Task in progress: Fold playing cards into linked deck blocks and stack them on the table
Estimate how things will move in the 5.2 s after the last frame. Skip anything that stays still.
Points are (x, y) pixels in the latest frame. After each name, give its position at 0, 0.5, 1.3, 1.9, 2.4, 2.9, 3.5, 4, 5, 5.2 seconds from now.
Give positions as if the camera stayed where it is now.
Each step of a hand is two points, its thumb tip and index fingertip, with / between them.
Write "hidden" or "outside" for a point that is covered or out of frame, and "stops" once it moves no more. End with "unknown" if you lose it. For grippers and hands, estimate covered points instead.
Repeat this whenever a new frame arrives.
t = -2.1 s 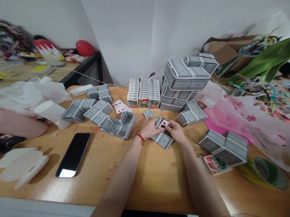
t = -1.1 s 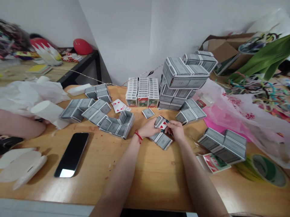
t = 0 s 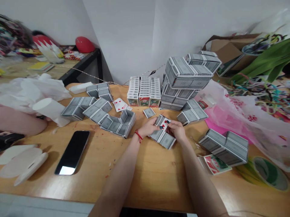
partly folded playing-card assembly: (163, 132) (158, 119) (160, 117) (160, 118) (160, 117) (160, 118) (161, 117) (163, 110) (162, 116) (161, 116)
open L-shaped playing-card block: (119, 124) (119, 124) (120, 133) (123, 133) (119, 133) stops
left hand: (162, 129)/(162, 122) (156, 116)/(154, 111) (129, 113)/(128, 116) (126, 113)/(125, 109) (126, 108)/(122, 106) (127, 105)/(124, 106) (123, 97)/(122, 99) (152, 115)/(153, 115) stops
right hand: (166, 123)/(167, 128) (168, 123)/(166, 121) (168, 121)/(168, 120) (168, 121)/(168, 121) (167, 121)/(167, 120) (167, 121)/(167, 120) (169, 121)/(169, 119) (175, 118)/(176, 116) (172, 118)/(171, 117) (171, 118)/(170, 117)

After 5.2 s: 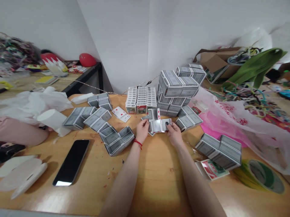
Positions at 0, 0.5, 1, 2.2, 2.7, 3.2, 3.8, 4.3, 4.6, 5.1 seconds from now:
partly folded playing-card assembly: (158, 122) (156, 122) (156, 123) (156, 122) (151, 119) stops
left hand: (149, 120)/(152, 122) (155, 125)/(153, 121) (152, 122)/(151, 119) (151, 121)/(151, 117) (144, 118)/(143, 115) (144, 119)/(142, 116) (144, 120)/(142, 116) (144, 119)/(142, 115) (144, 120)/(142, 116) (147, 120)/(146, 117)
right hand: (167, 124)/(166, 124) (162, 128)/(164, 124) (165, 125)/(164, 123) (162, 128)/(164, 119) (167, 127)/(168, 124) (166, 127)/(165, 123) (165, 127)/(165, 126) (164, 127)/(166, 128) (164, 128)/(166, 129) (159, 130)/(161, 130)

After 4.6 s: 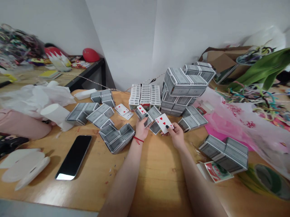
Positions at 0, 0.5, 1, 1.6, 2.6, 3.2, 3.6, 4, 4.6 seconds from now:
left hand: (148, 118)/(145, 114) (151, 119)/(149, 115) (149, 120)/(151, 115) (154, 122)/(154, 116) (157, 120)/(155, 117) (156, 123)/(157, 120) (159, 124)/(161, 121) (159, 125)/(161, 124) (158, 127)/(160, 125)
right hand: (167, 127)/(169, 128) (163, 129)/(164, 129) (162, 130)/(163, 130) (163, 129)/(164, 129) (168, 125)/(167, 125) (172, 128)/(169, 125) (174, 129)/(169, 124) (170, 126)/(171, 118) (168, 126)/(171, 126)

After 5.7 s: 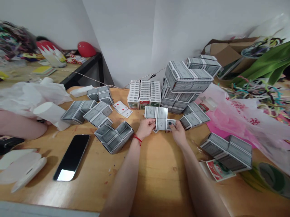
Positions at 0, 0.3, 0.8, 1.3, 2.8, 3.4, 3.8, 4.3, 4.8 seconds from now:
partly folded playing-card assembly: (159, 118) (159, 118) (160, 118) (160, 118) (161, 130) (161, 132) (160, 131) stops
left hand: (158, 124)/(161, 122) (158, 125)/(161, 123) (160, 125)/(164, 123) (160, 125)/(164, 123) (160, 120)/(160, 114) (161, 128)/(162, 125) (161, 126)/(161, 123) (163, 126)/(162, 123) (162, 127)/(162, 125)
right hand: (169, 123)/(170, 124) (169, 124)/(170, 125) (170, 122)/(170, 125) (171, 122)/(173, 124) (169, 126)/(171, 126) (172, 123)/(169, 120) (167, 125)/(164, 127) stops

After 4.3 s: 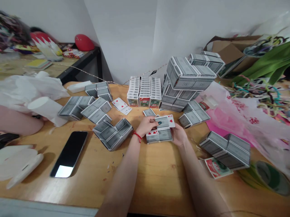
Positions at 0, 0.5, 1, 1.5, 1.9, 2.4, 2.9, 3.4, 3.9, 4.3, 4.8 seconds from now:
partly folded playing-card assembly: (160, 130) (159, 131) (158, 132) (158, 133) (162, 129) (163, 132) (163, 135) (164, 135) (162, 118) (173, 117) (172, 118)
left hand: (163, 124)/(162, 121) (162, 125)/(162, 123) (162, 126)/(161, 125) (160, 120)/(158, 124) (159, 118)/(158, 120) (162, 122)/(160, 122) (162, 123)/(159, 123) (160, 121)/(158, 124) (150, 113)/(151, 113) (160, 120)/(161, 119) (161, 119)/(161, 117)
right hand: (169, 123)/(162, 123) (167, 123)/(162, 123) (165, 123)/(162, 122) (164, 124)/(160, 122) (167, 122)/(168, 123) (166, 123)/(165, 121) (164, 125)/(163, 124) (164, 125)/(163, 124) (175, 118)/(169, 119) (167, 121)/(165, 119) (166, 121)/(162, 120)

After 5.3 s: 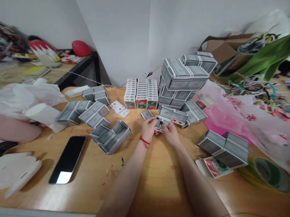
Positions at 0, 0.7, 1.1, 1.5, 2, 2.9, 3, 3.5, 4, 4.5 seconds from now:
left hand: (159, 119)/(159, 117) (160, 120)/(161, 117) (163, 123)/(165, 116) (163, 127)/(166, 115) (159, 120)/(160, 117) (159, 125)/(161, 118) (159, 125)/(160, 119) (158, 124)/(158, 121) (157, 124)/(157, 122) (159, 122)/(157, 121)
right hand: (161, 123)/(160, 122) (163, 123)/(163, 121) (166, 122)/(167, 120) (166, 122)/(167, 120) (160, 125)/(162, 121) (159, 127)/(162, 121) stops

